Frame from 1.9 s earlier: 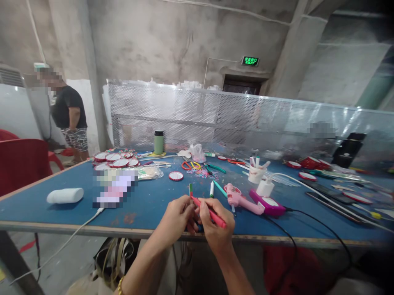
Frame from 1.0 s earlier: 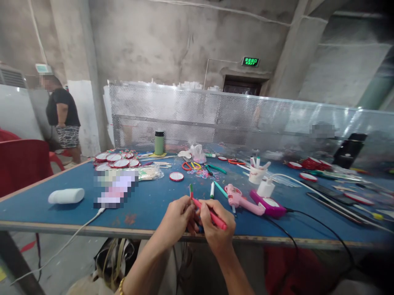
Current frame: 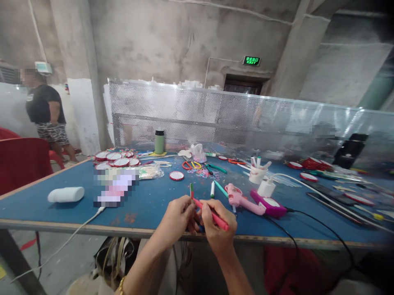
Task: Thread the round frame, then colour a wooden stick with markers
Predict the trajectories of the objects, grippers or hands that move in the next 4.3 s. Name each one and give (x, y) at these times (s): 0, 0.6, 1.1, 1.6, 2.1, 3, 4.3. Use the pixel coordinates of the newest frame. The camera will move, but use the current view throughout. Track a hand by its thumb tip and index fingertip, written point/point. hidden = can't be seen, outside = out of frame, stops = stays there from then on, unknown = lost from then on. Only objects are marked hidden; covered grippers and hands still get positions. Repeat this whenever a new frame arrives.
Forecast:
wooden stick with coloured end: (192, 196) (191, 196) (192, 196) (192, 197) (192, 201) (194, 203) (194, 204)
red marker: (211, 214) (210, 214) (210, 214) (212, 212) (221, 213) (277, 227) (218, 199)
right hand: (206, 204)/(200, 209) (205, 204)/(199, 208) (205, 204)/(200, 208) (207, 203)/(201, 206) (214, 202)/(209, 202) (285, 228)/(275, 207) (220, 191)/(218, 185)

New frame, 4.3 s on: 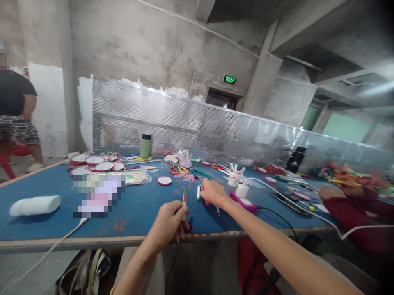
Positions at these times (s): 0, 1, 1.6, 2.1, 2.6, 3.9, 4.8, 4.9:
teal marker: hidden hidden (205, 162) (217, 198) (208, 208) (199, 215) stops
left hand: (189, 207)/(188, 216) (188, 210)/(189, 214) (188, 208)/(186, 214) (189, 204)/(186, 209) (190, 204)/(186, 207) (193, 204)/(189, 212) stops

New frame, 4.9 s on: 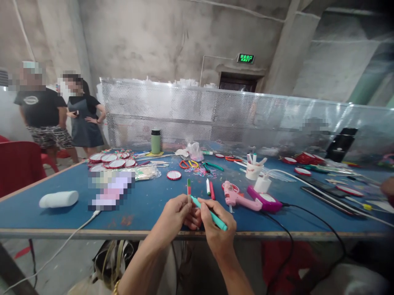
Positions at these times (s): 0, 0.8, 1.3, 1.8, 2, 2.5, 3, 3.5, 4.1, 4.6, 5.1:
teal marker: (209, 213) (208, 213) (208, 213) (209, 213) (210, 213) (208, 213) (208, 213) (208, 214) (208, 214) (211, 212) (216, 209)

